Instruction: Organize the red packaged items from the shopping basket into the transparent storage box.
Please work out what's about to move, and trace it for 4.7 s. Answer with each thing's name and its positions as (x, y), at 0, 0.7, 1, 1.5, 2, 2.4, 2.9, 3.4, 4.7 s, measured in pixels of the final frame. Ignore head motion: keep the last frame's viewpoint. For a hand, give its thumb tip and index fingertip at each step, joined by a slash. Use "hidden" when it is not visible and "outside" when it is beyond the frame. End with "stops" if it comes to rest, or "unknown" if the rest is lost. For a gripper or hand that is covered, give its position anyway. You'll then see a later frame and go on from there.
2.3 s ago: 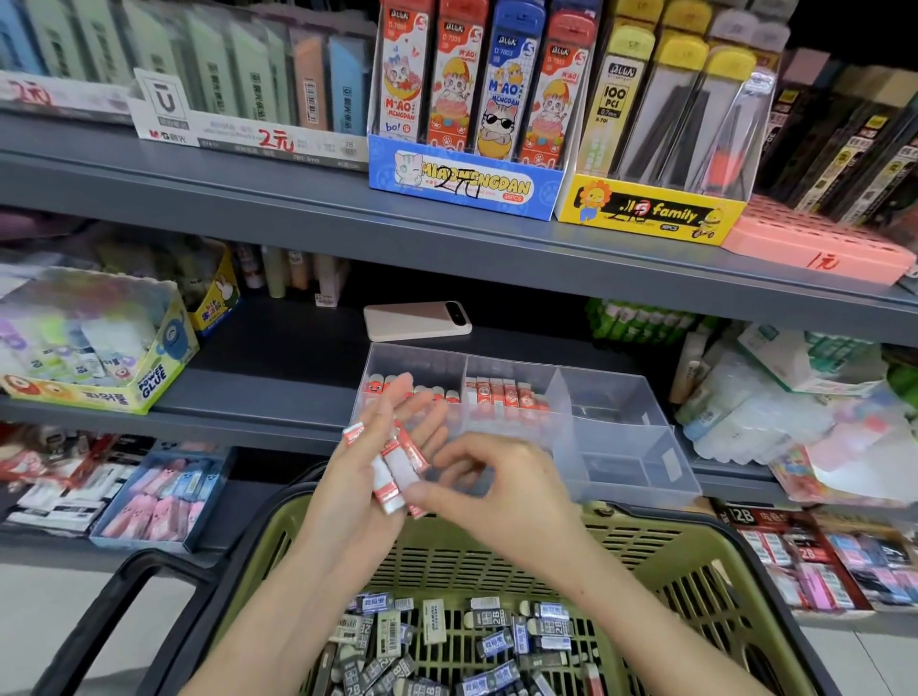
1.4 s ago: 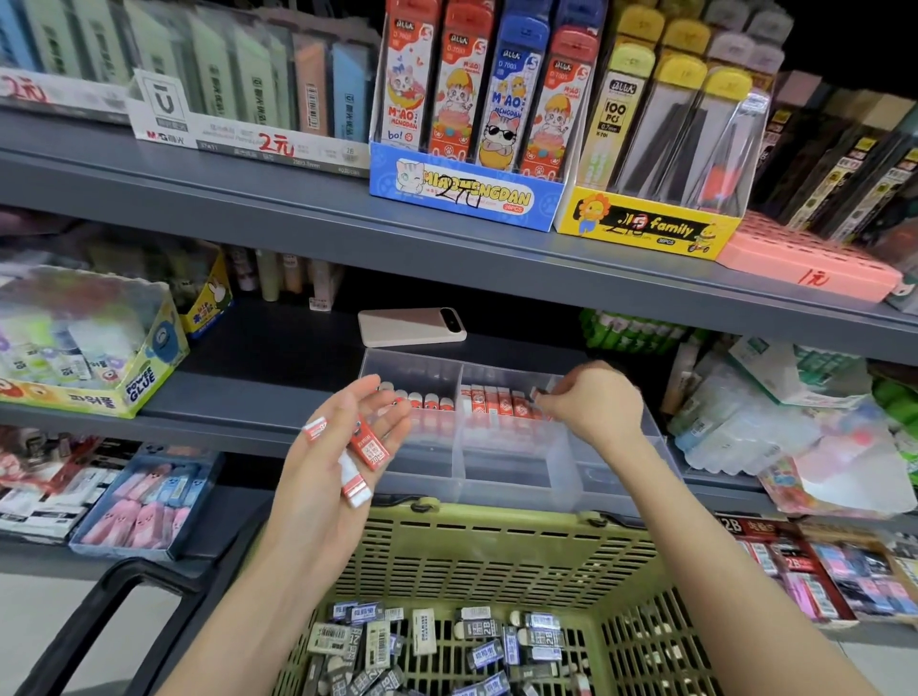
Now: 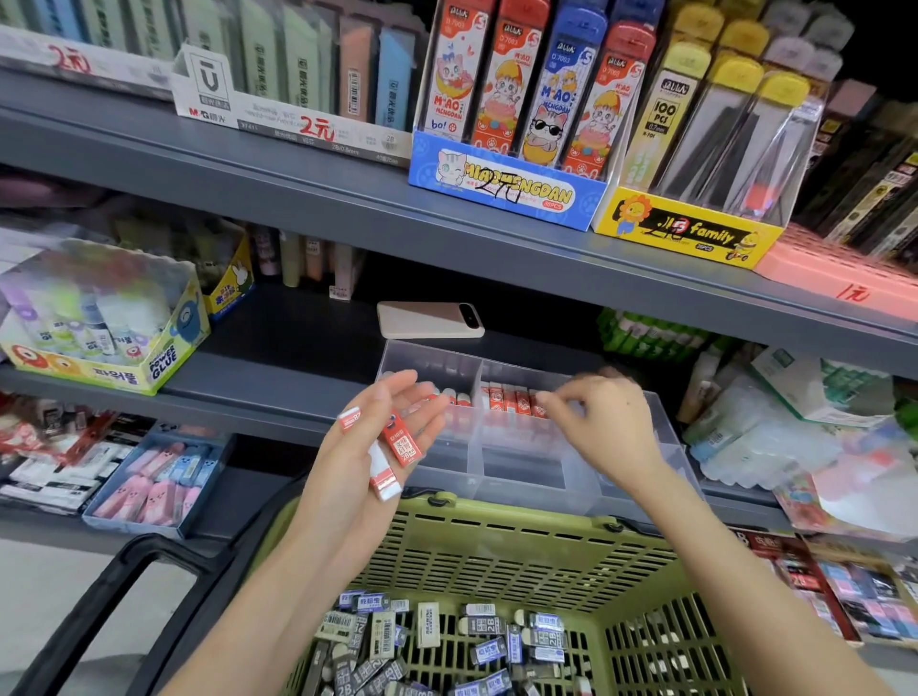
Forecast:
red and white eraser: (400, 441) (470, 411) (441, 377) hidden hidden hidden hidden hidden hidden
red and white eraser: (379, 466) (379, 472) (320, 434) (329, 418) (336, 422) (336, 421) (444, 418) (634, 404) (555, 408)
left hand: (386, 386)/(422, 377) (410, 395)/(440, 393) (321, 369)/(343, 369) (294, 374)/(341, 372) (307, 373)/(361, 370) (311, 375)/(364, 365) (429, 404)/(435, 394) (560, 394)/(562, 392) (545, 429)/(553, 417)
right hand: (537, 389)/(547, 415) (474, 424)/(474, 435) (440, 376)/(459, 391) (439, 386)/(447, 383) (422, 388)/(427, 386) (434, 386)/(429, 382) (471, 423)/(455, 408) (659, 379)/(648, 400) (552, 384)/(545, 384)

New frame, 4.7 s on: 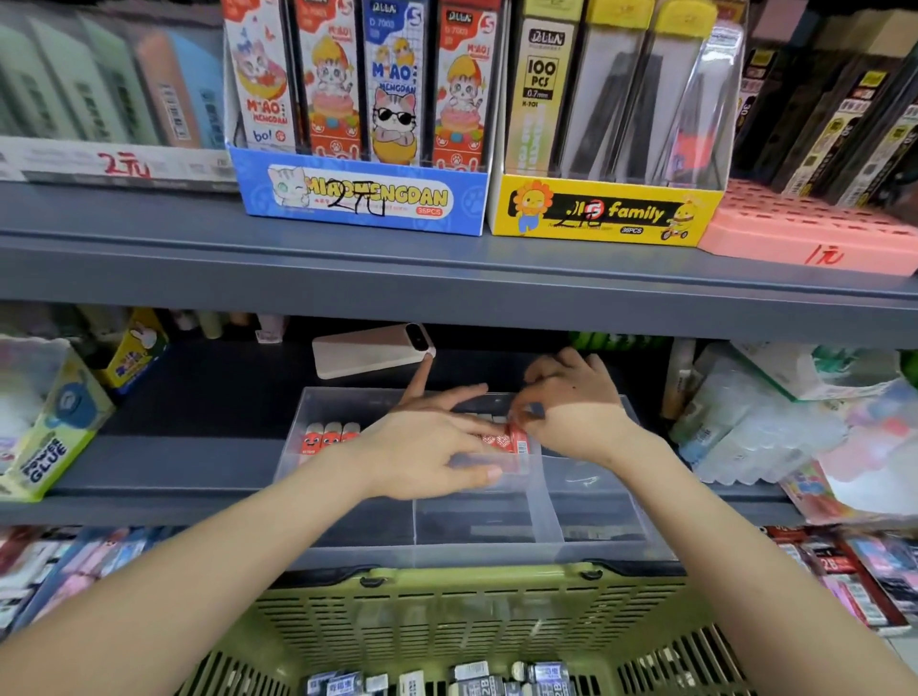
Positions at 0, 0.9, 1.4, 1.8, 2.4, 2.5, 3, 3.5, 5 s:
left hand: (500, 464)/(512, 443) (376, 508)/(386, 486) outside/(370, 677) outside outside outside outside (249, 685)/(291, 676) outside
right hand: (508, 404)/(503, 403) (478, 659)/(478, 651) outside outside outside outside outside outside outside

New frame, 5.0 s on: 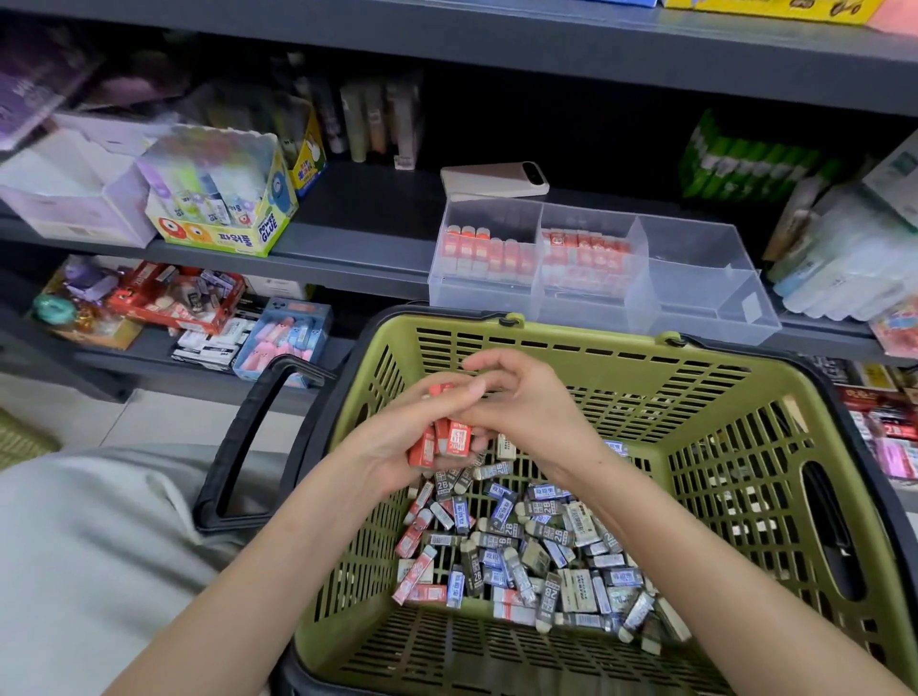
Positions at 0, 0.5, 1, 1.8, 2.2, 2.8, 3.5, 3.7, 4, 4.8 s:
bunch of red erasers: (443, 432) (395, 391) (408, 396) (423, 399) (420, 399) (406, 384) (414, 260) (411, 231) (408, 238) (401, 246)
red and white eraser: hidden hidden hidden (455, 498) (455, 498) (456, 523) (540, 213) (509, 211) (499, 231) (495, 242)
left hand: (496, 384)/(504, 393) (416, 351)/(433, 347) (431, 372)/(435, 353) (456, 370)/(445, 361) (461, 391)/(437, 358) (442, 367)/(424, 336) (446, 240)/(426, 216) (440, 202)/(418, 189) (429, 205)/(410, 197) (420, 216)/(408, 206)
right hand: (448, 414)/(457, 371) (422, 578)/(400, 537) (446, 531)/(443, 506) (414, 427)/(433, 362) (476, 421)/(471, 412) (450, 531)/(457, 514) (534, 216)/(548, 198) (508, 209)/(514, 193) (494, 231)/(499, 222) (497, 203)/(507, 204)

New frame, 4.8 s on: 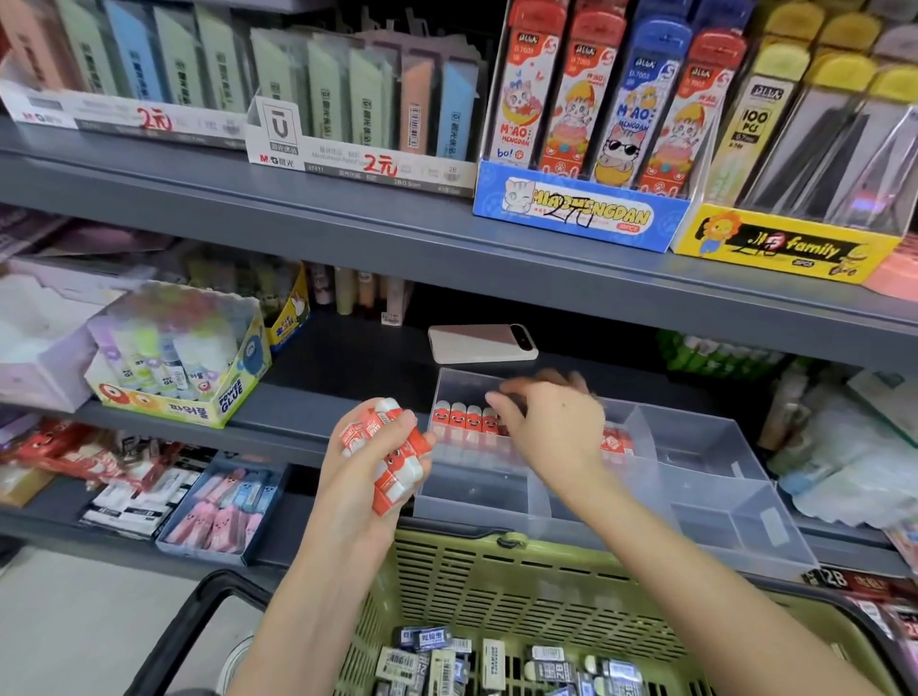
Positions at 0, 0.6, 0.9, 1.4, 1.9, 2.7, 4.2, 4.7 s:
bunch of red erasers: (387, 452) (391, 457) (388, 457) (391, 458) (392, 457) (389, 458) (360, 461) (364, 461)
red and white eraser: hidden (516, 407) (505, 421) (504, 427) (504, 426) (504, 426) (504, 426) hidden
red and white eraser: hidden hidden hidden hidden (416, 459) (525, 423) (520, 429) hidden
red and white eraser: hidden hidden hidden hidden hidden hidden (471, 397) (443, 404)
left hand: (413, 425)/(398, 399) (426, 432)/(412, 402) (419, 432)/(407, 400) (423, 433)/(410, 400) (394, 411)/(397, 402) (409, 414)/(403, 397) (340, 401)/(367, 385) (345, 411)/(365, 386)
right hand: (493, 387)/(502, 383) (515, 376)/(518, 370) (494, 400)/(499, 402) (501, 408)/(490, 389) (393, 477)/(413, 443) (511, 397)/(507, 383) (482, 377)/(477, 365) (440, 382)/(441, 388)

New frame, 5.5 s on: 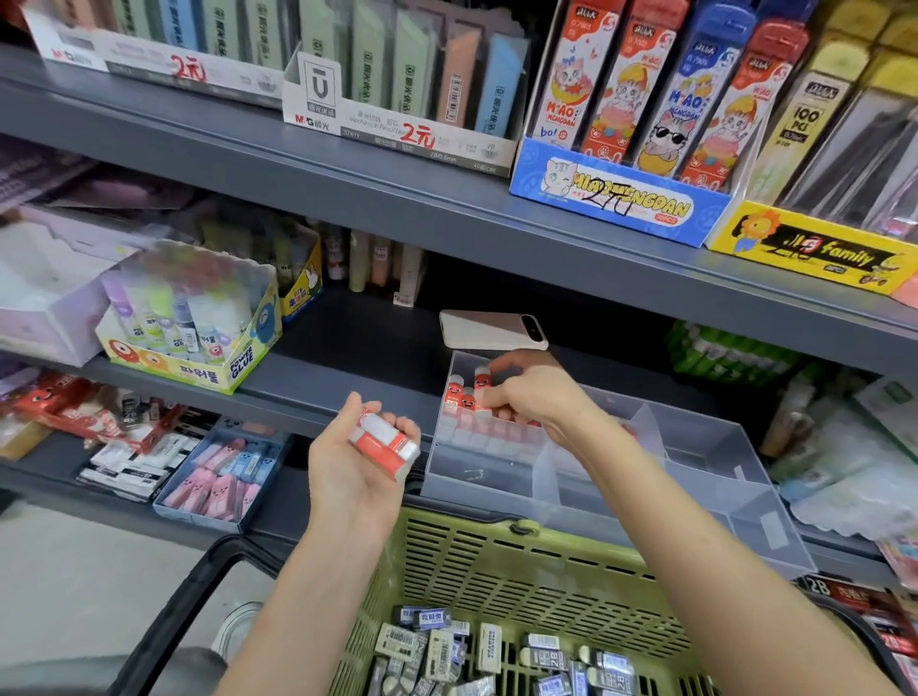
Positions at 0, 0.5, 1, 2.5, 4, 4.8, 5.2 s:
bunch of red erasers: (384, 445) (397, 430) (425, 453) hidden hidden hidden hidden
red and white eraser: (387, 435) (399, 414) (435, 400) hidden hidden hidden hidden
red and white eraser: (379, 455) (396, 445) (426, 456) (478, 408) hidden hidden hidden
left hand: (363, 391)/(379, 406) (380, 391)/(390, 376) (427, 387)/(438, 377) (441, 410)/(443, 358) (393, 546)/(409, 518) (364, 623)/(378, 594) (361, 626)/(374, 601)
right hand: (478, 402)/(482, 377) (460, 378)/(478, 379) (466, 410)/(456, 414) (466, 432)/(460, 375) outside outside outside

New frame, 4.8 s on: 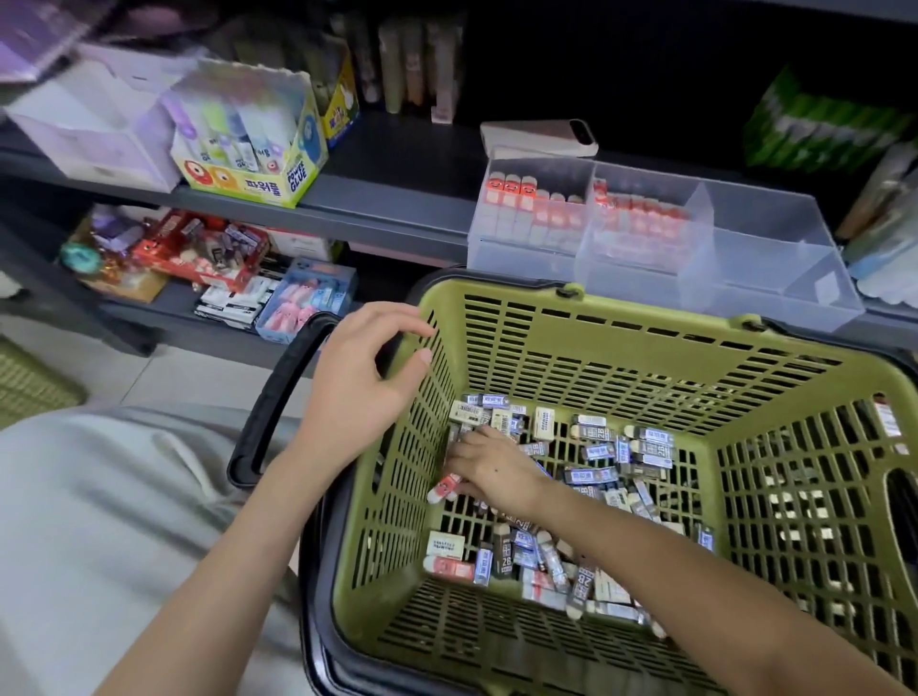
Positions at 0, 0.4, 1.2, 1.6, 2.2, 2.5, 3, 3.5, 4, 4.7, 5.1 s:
handful of red erasers: (446, 487) (458, 472) (429, 407) (436, 414) (492, 418) (492, 402) (494, 400) (495, 398) (531, 437) (578, 434) (572, 421)
pair of red and white erasers: (544, 588) (544, 588) (544, 588) (544, 588) (544, 588) (544, 588) (544, 586) (538, 588) (598, 415) hidden hidden
left hand: (424, 353)/(434, 332) (421, 350)/(431, 334) (453, 359)/(458, 356) (465, 375)/(470, 375) (520, 394)/(514, 379) (532, 376)/(525, 361) (533, 371)/(525, 359) (533, 368)/(526, 355) (571, 393)/(558, 402) (616, 390)/(615, 408) (612, 389)/(604, 377)
right hand: (450, 486)/(447, 470) (456, 482)/(465, 472) (454, 573)/(474, 551) (439, 566)/(454, 557) (535, 591)/(528, 574) (582, 544)/(564, 521) (547, 595)/(545, 570) (526, 603)/(542, 594) (595, 388)/(571, 409) (626, 381)/(592, 371) (716, 494)/(687, 480)

